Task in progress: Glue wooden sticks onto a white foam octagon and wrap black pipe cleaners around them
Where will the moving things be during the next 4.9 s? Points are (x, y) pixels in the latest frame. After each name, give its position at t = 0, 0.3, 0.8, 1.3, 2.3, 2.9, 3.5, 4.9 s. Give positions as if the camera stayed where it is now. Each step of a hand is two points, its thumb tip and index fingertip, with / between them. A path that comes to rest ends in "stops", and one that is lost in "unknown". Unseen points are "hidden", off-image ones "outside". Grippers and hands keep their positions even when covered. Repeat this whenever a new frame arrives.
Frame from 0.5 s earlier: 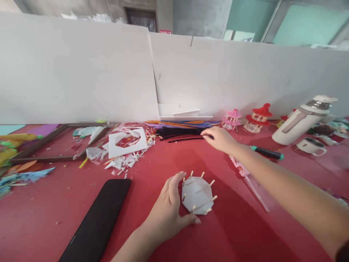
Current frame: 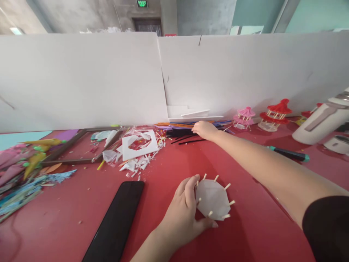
white foam octagon with wooden sticks: (213, 199) (208, 193) (203, 183) (212, 180) (200, 175) (204, 177) (203, 178) (208, 179)
black pipe cleaner: hidden (193, 103) (234, 157) (227, 175) (228, 188) (230, 188) (228, 193) (225, 201)
left hand: (215, 229)/(200, 178) (207, 211)/(195, 175) (208, 196)/(182, 170) (215, 196)/(192, 164) (205, 186)/(195, 174) (210, 191)/(197, 174) (208, 192)/(198, 175) (218, 197)/(202, 177)
right hand: (191, 135)/(190, 129) (203, 105)/(199, 105) (240, 167)/(239, 165) (232, 181)/(227, 182) (238, 194)/(229, 192) (240, 192)/(232, 189) (239, 194)/(231, 192) (232, 203)/(227, 205)

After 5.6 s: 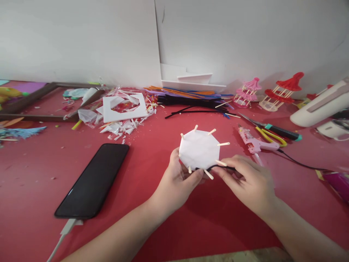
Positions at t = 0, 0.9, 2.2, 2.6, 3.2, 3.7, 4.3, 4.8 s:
white foam octagon with wooden sticks: (199, 150) (183, 141) (195, 146) (197, 143) (196, 144) (201, 147) (204, 149) (200, 148)
black pipe cleaner: (225, 167) (222, 164) (230, 192) (220, 211) (235, 214) (234, 215) (235, 218) (237, 212)
left hand: (208, 168)/(193, 153) (194, 156)/(179, 148) (204, 162)/(192, 153) (201, 165)/(190, 150) (202, 165)/(191, 152) (204, 171)/(194, 151) (205, 175)/(194, 150) (207, 170)/(193, 147)
right hand: (218, 167)/(219, 166) (219, 169)/(217, 165) (212, 182)/(207, 180) (214, 175)/(207, 176) (211, 175)/(219, 183) (210, 172)/(222, 181) stops

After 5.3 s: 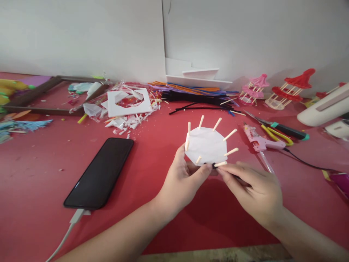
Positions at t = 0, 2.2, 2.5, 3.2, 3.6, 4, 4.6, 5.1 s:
white foam octagon with wooden sticks: (206, 146) (190, 134) (191, 132) (194, 135) stops
black pipe cleaner: (234, 177) (270, 190) (248, 177) (251, 190) (251, 194) (249, 197) (253, 192) (250, 193)
pink hot glue gun: (257, 141) hidden hidden (249, 167) (249, 167) (249, 168) (253, 165) (255, 163)
left hand: (216, 163)/(201, 145) (198, 148)/(183, 140) (200, 147)/(186, 141) (203, 151)/(189, 142) stops

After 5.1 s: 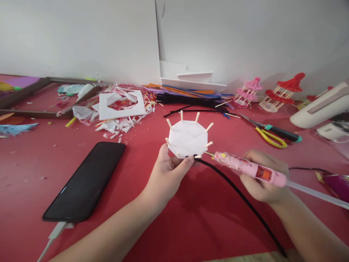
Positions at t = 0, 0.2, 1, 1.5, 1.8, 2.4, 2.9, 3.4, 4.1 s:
white foam octagon with wooden sticks: (188, 139) (188, 139) (186, 138) (188, 141) (191, 142) (202, 151) (205, 153) (206, 154) (211, 149)
black pipe cleaner: (245, 199) (246, 199) (247, 198) (247, 203) (233, 177) (244, 169) (245, 169) (257, 198) (251, 206)
pink hot glue gun: (249, 168) (250, 167) (246, 146) (241, 151) stops
left hand: (196, 155)/(185, 145) (196, 155)/(185, 145) (193, 153)/(183, 144) (195, 157)/(184, 147) (197, 160)/(187, 153) (206, 169)/(198, 159) (208, 174)/(199, 159) (214, 177)/(203, 159) (210, 169)/(204, 160)
right hand: (246, 167)/(247, 173) (247, 166)/(249, 173) (247, 155)/(247, 152) (251, 156)/(244, 148) (228, 176)/(220, 172) (231, 167)/(230, 169) (228, 168)/(229, 172) (227, 172)/(225, 174) (226, 169)/(224, 172)

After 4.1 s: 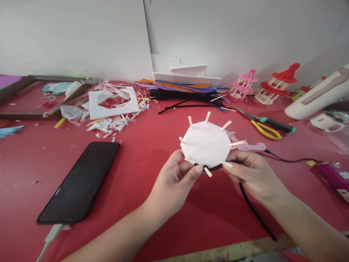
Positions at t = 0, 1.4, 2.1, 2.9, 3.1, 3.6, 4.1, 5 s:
black pipe cleaner: (245, 198) (244, 200) (235, 168) (228, 165) (229, 160) (239, 151) (240, 156) (244, 158)
left hand: (205, 165)/(199, 156) (207, 165)/(207, 163) (204, 162)/(203, 156) (210, 171)/(207, 157) (208, 169)/(206, 160) (208, 168)/(205, 160) (211, 171)/(209, 158) (214, 174)/(199, 151)
right hand: (221, 164)/(220, 166) (220, 166)/(218, 167) (222, 170)/(214, 170) (220, 171)/(228, 177) (220, 170)/(225, 175) (215, 166)/(217, 172) (218, 169)/(219, 176) (221, 168)/(232, 181)

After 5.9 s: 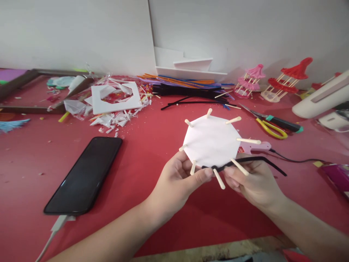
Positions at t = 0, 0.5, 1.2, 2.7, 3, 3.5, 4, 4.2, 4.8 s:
white foam octagon with wooden sticks: (211, 142) (208, 141) (203, 145) (203, 141) (210, 145) (210, 146) (213, 147) (211, 146) (204, 143)
black pipe cleaner: (251, 159) (248, 157) (269, 145) (243, 193) (242, 198) (250, 202) (247, 206) (245, 207) (247, 194)
left hand: (216, 170)/(209, 153) (214, 169)/(211, 158) (205, 171)/(207, 159) (202, 171)/(204, 155) (205, 175)/(205, 162) (207, 176)/(208, 164) (208, 179)/(211, 169) (209, 177)/(210, 165) (210, 168)/(208, 161)
right hand: (222, 168)/(227, 178) (220, 168)/(220, 169) (245, 147)/(246, 143) (226, 165)/(227, 166) (224, 164)/(225, 167) (224, 166)/(225, 168) (222, 165)/(232, 173) (221, 163)/(229, 171) (228, 163)/(224, 160)

